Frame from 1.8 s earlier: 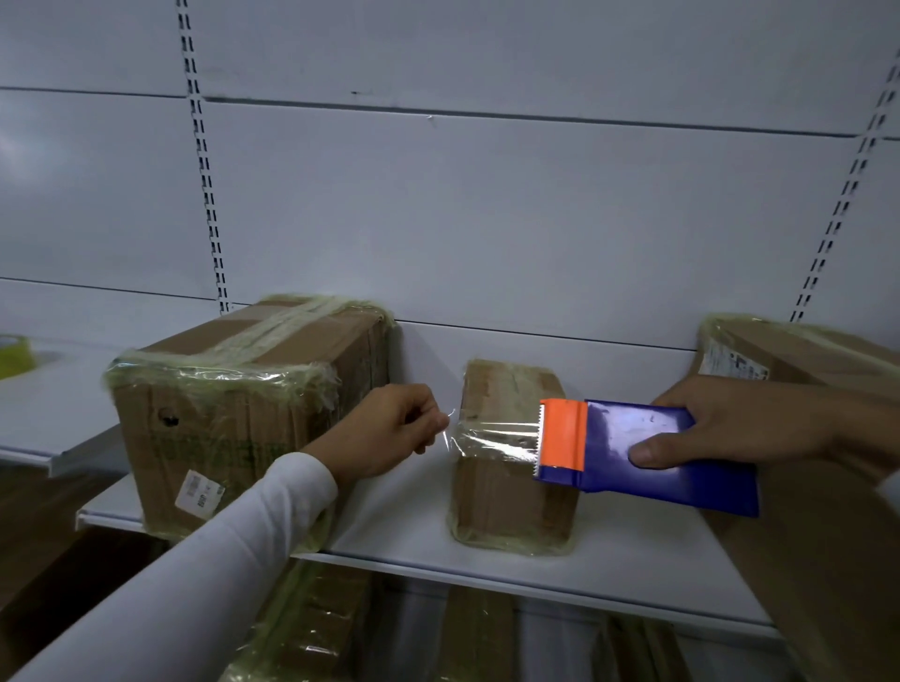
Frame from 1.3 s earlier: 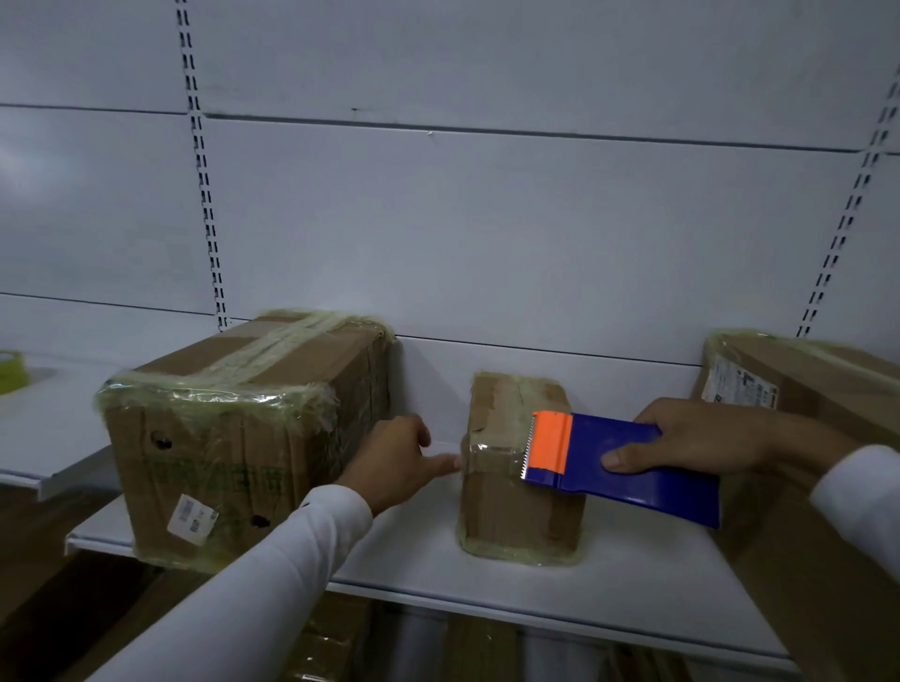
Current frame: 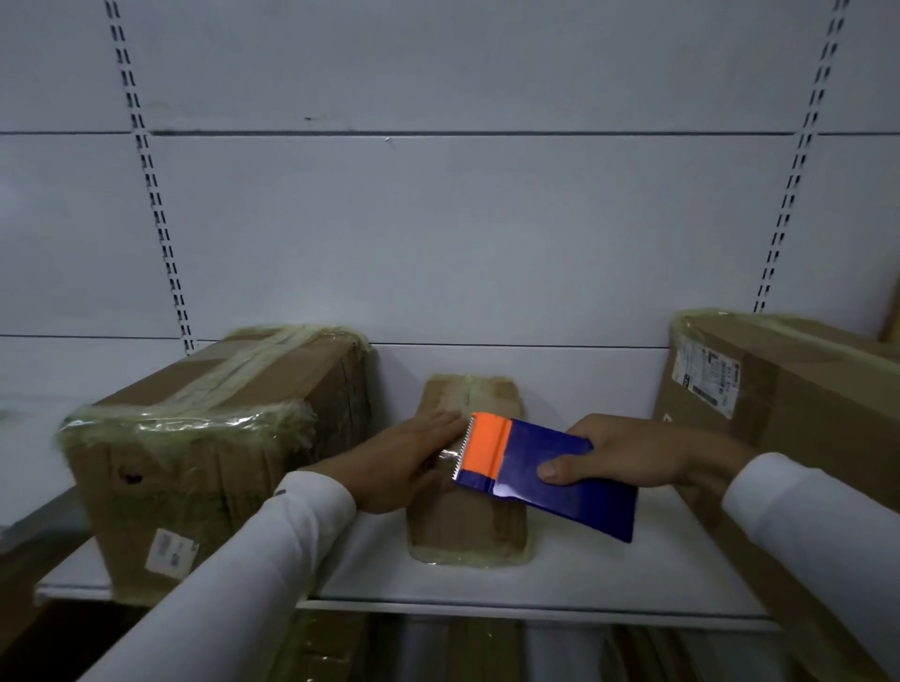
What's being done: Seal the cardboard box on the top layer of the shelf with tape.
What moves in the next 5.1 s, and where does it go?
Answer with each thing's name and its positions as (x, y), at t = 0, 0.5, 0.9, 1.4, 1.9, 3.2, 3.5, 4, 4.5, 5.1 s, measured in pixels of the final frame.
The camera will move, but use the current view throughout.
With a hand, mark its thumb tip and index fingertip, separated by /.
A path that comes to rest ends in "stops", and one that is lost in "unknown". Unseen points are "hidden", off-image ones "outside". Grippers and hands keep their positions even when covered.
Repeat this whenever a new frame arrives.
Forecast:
blue and orange tape dispenser: (546, 471) (656, 472) (632, 493) (659, 496) (602, 447) (616, 416) (471, 399) (340, 374) (373, 374) (198, 349)
medium taped cardboard box with holes and green print: (218, 457) (218, 457) (218, 457) (218, 457) (218, 457) (218, 457) (218, 457) (186, 500) (215, 499) (154, 478)
left hand: (456, 468)/(465, 415) (457, 471)/(475, 427) (528, 458)/(507, 436) (513, 467)/(502, 437) (541, 464)/(501, 448) (523, 452)/(496, 379) (313, 434)/(306, 365) (141, 478)/(202, 430) (177, 479)/(212, 413) (82, 421)/(143, 384)
right hand: (541, 469)/(555, 487) (643, 463)/(676, 485) (615, 487)/(644, 502) (620, 492)/(682, 501) (578, 432)/(629, 448) (597, 399)/(645, 432) (450, 384)/(492, 410) (331, 362)/(380, 401) (361, 365)/(406, 394) (181, 336)/(231, 362)

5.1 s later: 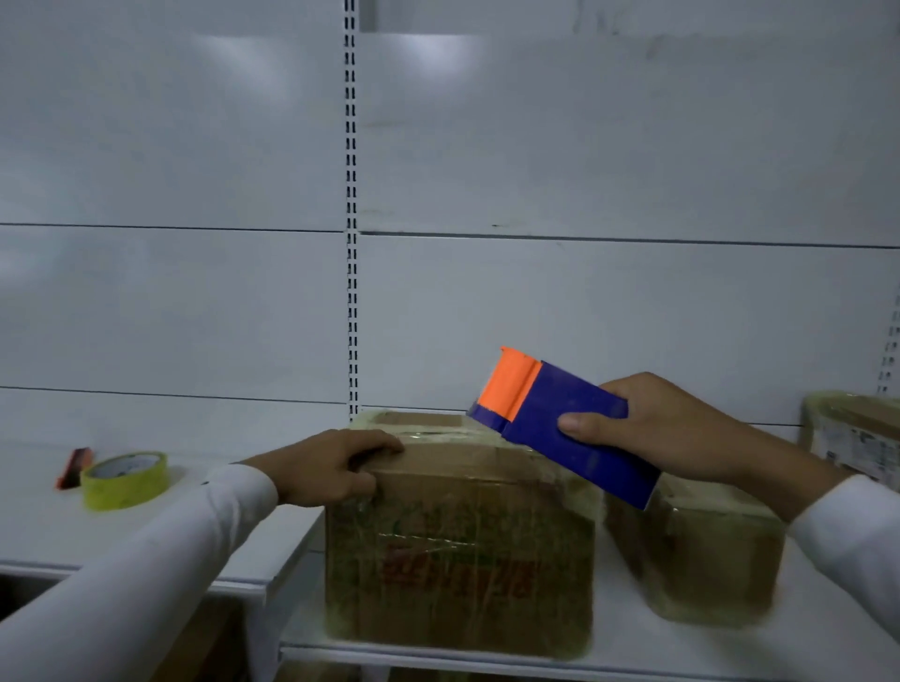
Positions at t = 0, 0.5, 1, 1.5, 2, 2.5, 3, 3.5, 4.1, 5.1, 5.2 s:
blue and orange tape dispenser: (565, 425) (403, 417) (476, 389) (506, 403) (509, 411) (532, 411) (598, 435) (560, 442) (582, 415) (638, 469) (674, 481)
medium taped cardboard box with holes and green print: (461, 534) (438, 496) (438, 496) (438, 496) (438, 496) (438, 496) (438, 496) (438, 496) (438, 496) (466, 512) (463, 510)
left hand: (381, 479)/(408, 448) (349, 385)/(372, 407) (301, 387)/(308, 401) (341, 429)/(336, 452) (379, 382)/(386, 384) (398, 409)/(402, 407) (443, 423)/(433, 406) (461, 439)/(467, 431) (483, 452)/(484, 424) (564, 473)/(538, 457) (557, 473)/(534, 450)
right hand: (563, 415)/(585, 436) (391, 413)/(411, 421) (456, 381)/(483, 401) (488, 397)/(515, 417) (489, 407)/(515, 424) (519, 404)/(540, 423) (583, 424)/(608, 454) (543, 429)/(558, 454) (561, 395)/(586, 416) (620, 474)/(651, 470) (636, 479)/(665, 469)

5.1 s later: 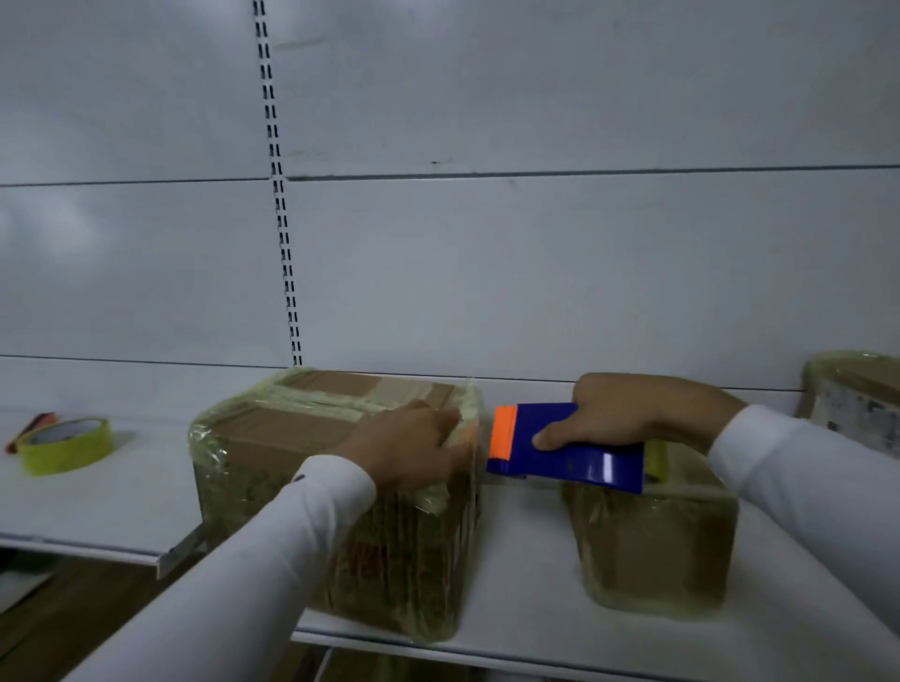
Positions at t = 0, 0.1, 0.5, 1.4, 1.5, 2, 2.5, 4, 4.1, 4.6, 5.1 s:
blue and orange tape dispenser: (570, 446) (613, 459) (615, 424) (616, 468) (615, 466) (468, 587) (340, 529) (432, 483) (445, 479) (570, 492) (720, 522)
medium taped cardboard box with holes and green print: (342, 495) (342, 492) (367, 498) (391, 529) (399, 535) (419, 521) stops
left hand: (477, 450)/(461, 430) (467, 450)/(458, 422) (441, 463)/(463, 417) (449, 508)/(415, 469) (427, 520)/(419, 463) (368, 453)/(399, 408) (271, 447)/(276, 468) (339, 478)/(375, 438) (335, 473)/(373, 447) (394, 481)/(410, 418) (446, 479)/(474, 450)
right hand: (544, 451)/(587, 446) (568, 457)/(606, 445) (574, 411)/(642, 421) (579, 450)/(646, 481) (580, 448)/(646, 480) (449, 591)/(484, 576) (304, 546)/(373, 524) (388, 474)/(438, 484) (403, 473)/(462, 482) (536, 486)/(582, 496) (669, 506)/(732, 533)

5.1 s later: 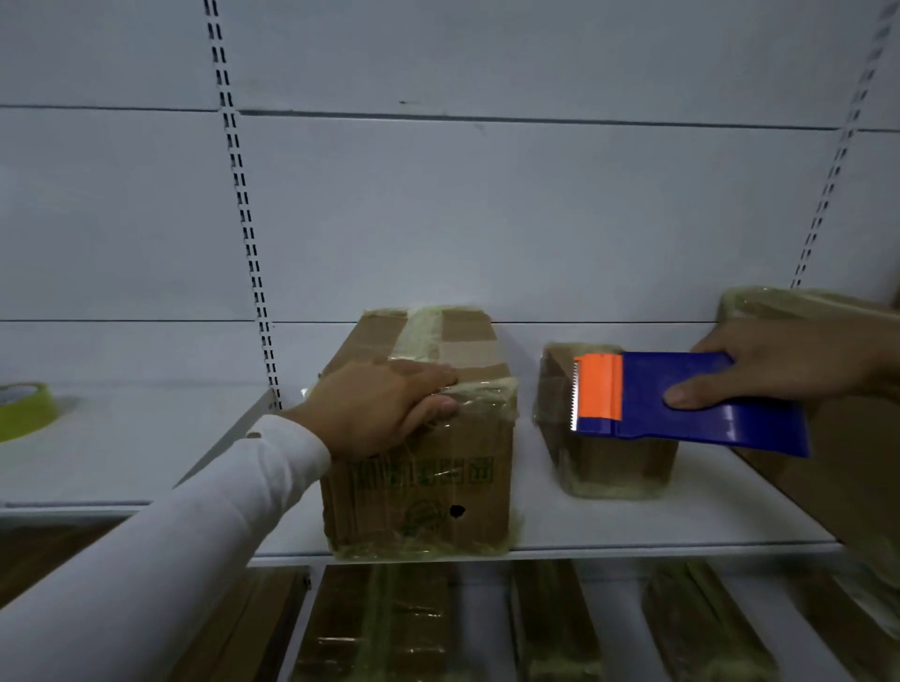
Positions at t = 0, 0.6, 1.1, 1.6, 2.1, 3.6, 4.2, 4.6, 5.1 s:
blue and orange tape dispenser: (682, 401) (623, 417) (650, 438) (637, 435) (759, 449) (552, 351) (549, 361) (446, 399) (351, 393)
small taped cardboard box: (605, 432) (605, 432) (605, 432) (605, 432) (650, 469) (613, 453) stops
medium taped cardboard box with holes and green print: (419, 436) (413, 432) (368, 437) (368, 435) (368, 435) (335, 456) (378, 464) (347, 468) (343, 463)
left hand: (455, 395)/(469, 375) (530, 401)/(485, 382) (457, 408)/(438, 382) (556, 517)/(551, 461) (656, 492)/(635, 394) (307, 403)/(305, 362) (374, 451)/(388, 392) (283, 446)/(323, 387) (249, 366)/(303, 365)
right hand: (649, 389)/(686, 412) (593, 414)/(655, 411) (619, 411)/(662, 441) (604, 413)/(660, 436) (725, 434)/(784, 453) (515, 339)/(587, 363) (518, 348)/(569, 373) (427, 387)/(479, 410) (336, 399)/(375, 395)

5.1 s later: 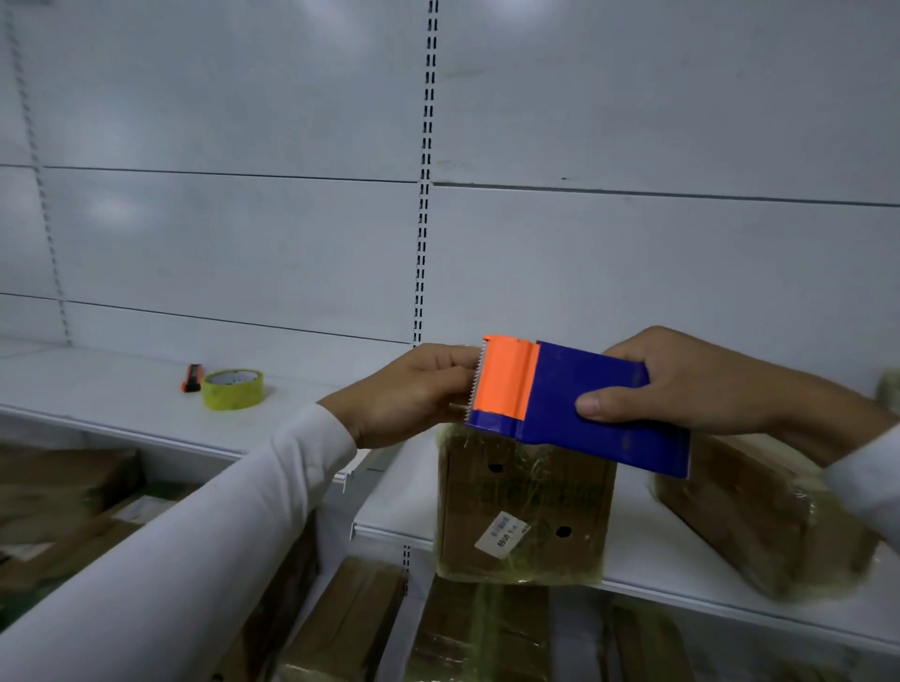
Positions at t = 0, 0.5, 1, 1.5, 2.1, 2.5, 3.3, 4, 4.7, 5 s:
blue and orange tape dispenser: (577, 402) (550, 419) (559, 417) (627, 422) (599, 419) (598, 417) (651, 416) (693, 442) (700, 448) (695, 434)
left hand: (487, 374)/(520, 380) (456, 403)/(486, 415) (471, 392)/(476, 408) (424, 406)/(425, 430) (429, 406)/(404, 383) (448, 398)/(443, 379) (485, 420)/(493, 389) (589, 425)/(591, 391) (614, 428)/(582, 414) (605, 416)/(583, 392)
right hand: (574, 403)/(587, 407) (553, 417)/(556, 418) (563, 418)/(568, 420) (615, 411)/(632, 426) (569, 408)/(598, 417) (570, 408)/(592, 412) (630, 409)/(663, 422) (695, 433)/(725, 450) (667, 431)/(713, 427) (667, 421)/(728, 429)

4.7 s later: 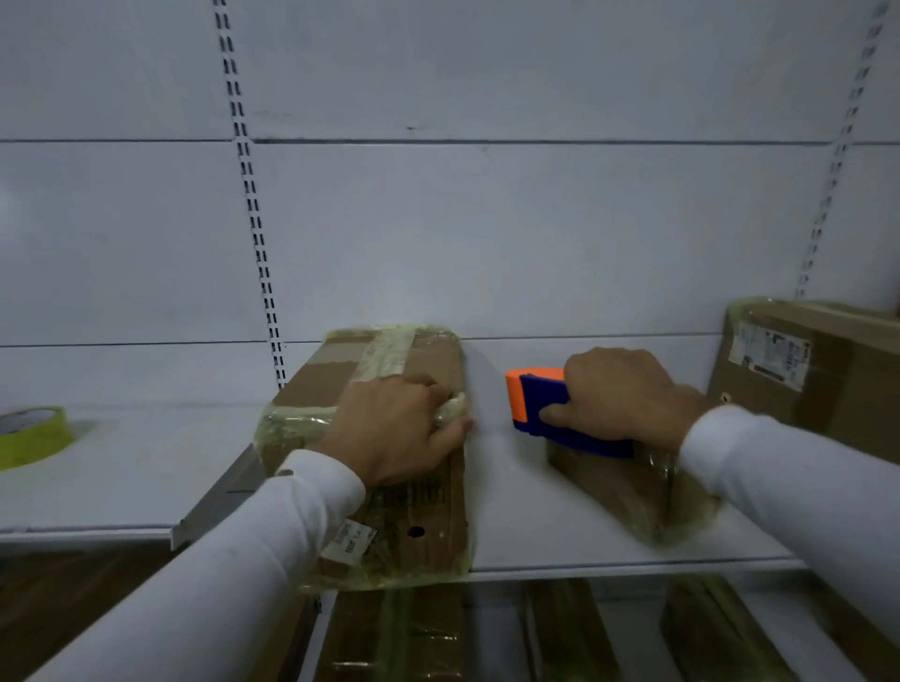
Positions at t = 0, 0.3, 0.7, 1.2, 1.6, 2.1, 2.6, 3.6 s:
blue and orange tape dispenser: (570, 412) (561, 399) (534, 454) (521, 478) (514, 471) (522, 468) stops
small taped cardboard box: (637, 471) (637, 471) (637, 471) (637, 471) (637, 471) (637, 471) (698, 454) (681, 431)
left hand: (474, 411)/(448, 397) (471, 395)/(448, 371) (463, 423)/(424, 376) (430, 429)/(395, 393) (429, 430)/(396, 396) (446, 439)/(422, 390) (684, 470)/(674, 419) (634, 461)/(617, 398)
right hand: (535, 400)/(578, 388) (531, 391)/(589, 390) (510, 443)/(554, 463) (497, 472)/(520, 477) (481, 474)/(511, 449) (558, 437)/(575, 408) (714, 458)/(721, 403) (686, 433)/(687, 395)

